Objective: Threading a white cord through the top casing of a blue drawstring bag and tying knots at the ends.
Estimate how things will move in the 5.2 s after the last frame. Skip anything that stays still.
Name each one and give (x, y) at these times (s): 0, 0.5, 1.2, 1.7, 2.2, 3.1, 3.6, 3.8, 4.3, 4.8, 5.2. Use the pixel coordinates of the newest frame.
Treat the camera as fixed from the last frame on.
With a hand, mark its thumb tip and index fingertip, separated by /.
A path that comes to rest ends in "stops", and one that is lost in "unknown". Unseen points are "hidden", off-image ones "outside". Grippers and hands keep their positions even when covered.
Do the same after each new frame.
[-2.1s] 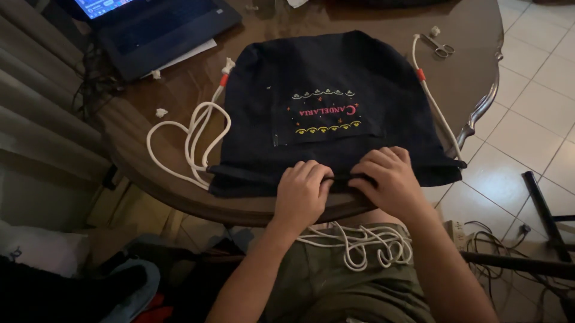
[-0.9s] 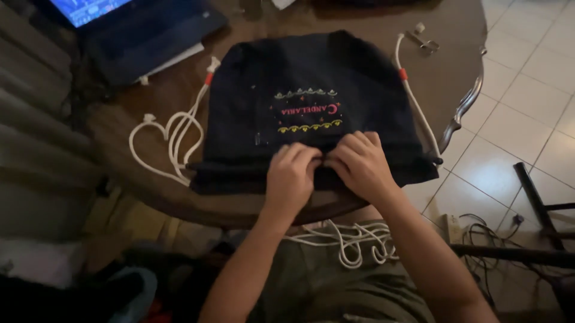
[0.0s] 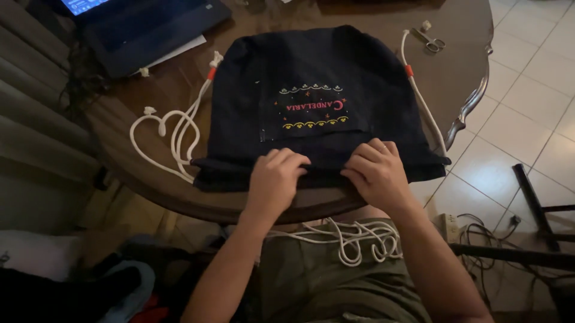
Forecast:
dark blue drawstring bag: (314, 106) (315, 107) (316, 107) (312, 104) (311, 106) (313, 107) (301, 100) stops
left hand: (305, 171)/(307, 164) (338, 178)/(338, 171) (337, 175)/(336, 177) (276, 162)/(279, 143) (337, 174)/(339, 169) (294, 166)/(298, 162) (321, 166)/(327, 147) (336, 163)/(334, 159) (343, 164)/(336, 167) (324, 170)/(328, 155) (341, 165)/(339, 162)
right hand: (342, 169)/(350, 170) (344, 170)/(348, 172) (345, 170)/(347, 174) (340, 153)/(344, 152) (346, 170)/(349, 167) (358, 165)/(361, 162) (337, 156)/(341, 153) (345, 162)/(350, 157) (342, 161)/(348, 164) (348, 153)/(347, 159) (348, 161)/(355, 155)

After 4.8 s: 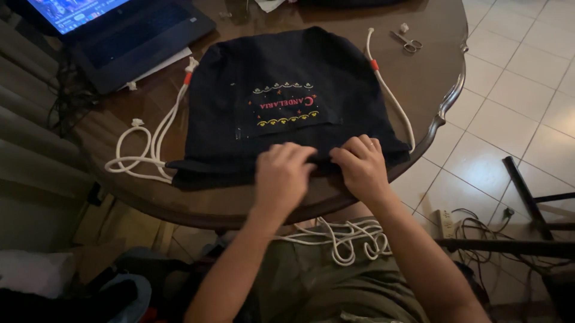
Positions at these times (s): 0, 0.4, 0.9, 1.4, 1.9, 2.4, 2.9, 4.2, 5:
left hand: (311, 169)/(314, 154) (327, 163)/(325, 161) (322, 169)/(323, 161) (333, 168)/(336, 160) (337, 163)/(339, 163) (264, 159)/(271, 152) (334, 167)/(335, 162) (342, 166)/(342, 164) (342, 164)/(343, 166)
right hand: (333, 152)/(332, 157) (334, 160)/(340, 153) (337, 160)/(339, 158) (342, 159)/(344, 157) (345, 161)/(349, 161) (349, 157)/(357, 155) (349, 164)/(355, 155) (350, 166)/(350, 161) (343, 168)/(347, 171)

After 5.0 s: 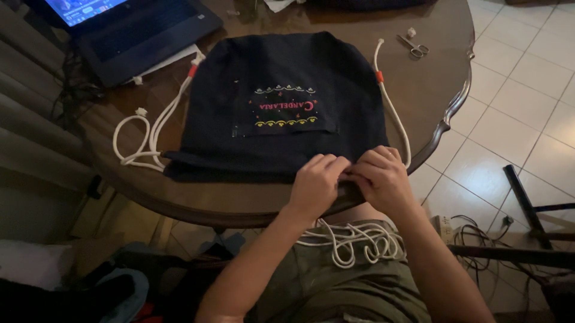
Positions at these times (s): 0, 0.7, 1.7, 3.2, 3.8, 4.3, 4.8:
left hand: (346, 166)/(346, 169) (347, 170)/(347, 167) (338, 168)/(346, 164) (369, 170)/(371, 169) (358, 173)/(362, 166) (372, 170)/(373, 171) (355, 172)/(357, 166)
right hand: (346, 171)/(350, 173) (357, 169)/(361, 165) (368, 168)/(374, 167) (372, 174)/(377, 169) (375, 175)/(382, 174) (379, 177)/(386, 170) (380, 175)/(387, 173)

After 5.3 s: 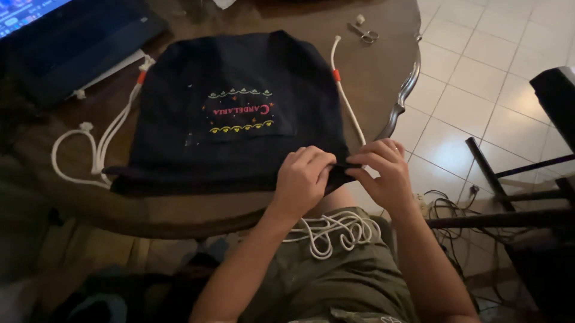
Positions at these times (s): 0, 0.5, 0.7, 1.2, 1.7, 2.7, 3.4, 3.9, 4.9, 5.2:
dark blue drawstring bag: (239, 112) (240, 115) (240, 115) (239, 116) (236, 116) (230, 117) (226, 115) (219, 117) (219, 94) (255, 93)
white drawstring cord: (351, 113) (350, 113) (353, 115) (354, 121) (352, 120) (363, 168) (355, 168) (356, 163) (289, 194) (298, 171)
left hand: (329, 163)/(335, 162) (333, 171)/(336, 157) (307, 168)/(311, 157) (338, 165)/(339, 166) (337, 166)/(338, 166) (318, 179)/(322, 171) (307, 174)/(310, 173) (305, 176)/(308, 173) (249, 153)/(238, 118) (250, 148)/(247, 119)
right hand: (343, 169)/(349, 158) (336, 168)/(341, 165) (343, 168)/(348, 164) (356, 170)/(360, 168) (354, 166)/(355, 165) (414, 148)/(410, 155) (359, 169)/(359, 151) (404, 142)/(408, 132) (358, 102)/(358, 101) (333, 121)/(329, 117)

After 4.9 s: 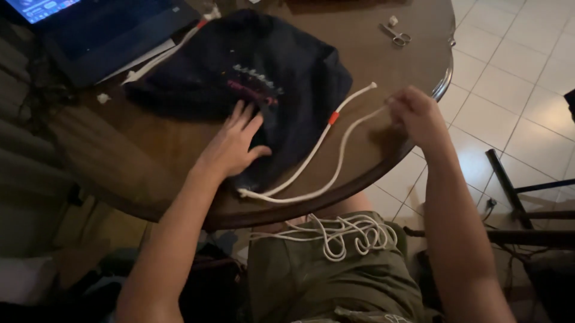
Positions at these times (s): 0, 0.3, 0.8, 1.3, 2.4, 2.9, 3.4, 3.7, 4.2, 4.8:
dark blue drawstring bag: (253, 86) (288, 87) (278, 88) (278, 88) (278, 88) (269, 103) (272, 103) (276, 103) stops
white drawstring cord: (310, 192) (321, 170) (316, 191) (264, 186) (319, 155) (321, 157) (322, 164) (317, 162) (322, 159) (312, 199)
left hand: (274, 148)/(265, 112) (275, 142)/(273, 113) (345, 148)/(352, 126) (331, 151)/(334, 149) (308, 146)/(309, 145) (317, 150)/(318, 151) (321, 147)/(326, 146) (317, 151)/(323, 145) (325, 146)/(325, 142) (334, 156)/(332, 155)
right hand: (389, 104)/(389, 103) (362, 121)/(358, 117) (345, 139)/(351, 119) (343, 143)/(340, 128) (327, 153)/(330, 140) (329, 153)/(336, 145) (325, 158)/(329, 146) (329, 155)/(333, 144) (327, 157)/(330, 146) (347, 146)/(347, 141)

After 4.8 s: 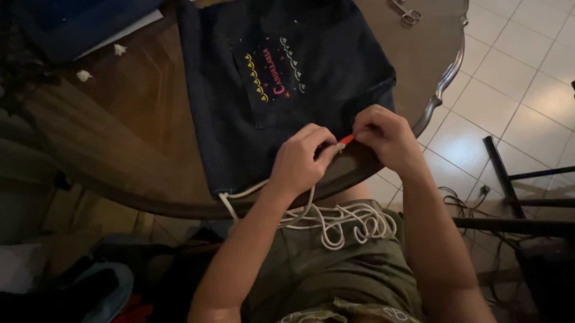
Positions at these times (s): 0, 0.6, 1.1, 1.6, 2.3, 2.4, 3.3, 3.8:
white drawstring cord: (313, 190) (315, 161) (312, 191) (317, 182) (326, 160) (328, 160) (282, 190) (278, 195)
left hand: (338, 145)/(336, 144) (316, 139)/(329, 140) (346, 135)/(345, 132) (328, 143)/(330, 135) (326, 137)/(334, 138) (326, 138)/(337, 139) (386, 145)/(387, 144) (373, 154)/(377, 158)
right hand: (351, 135)/(352, 129) (355, 124)/(355, 121) (353, 122)/(351, 125) (354, 124)/(356, 122) (370, 114)/(371, 119) (375, 115)/(373, 121) (399, 146)/(400, 146) (374, 150)/(373, 149)

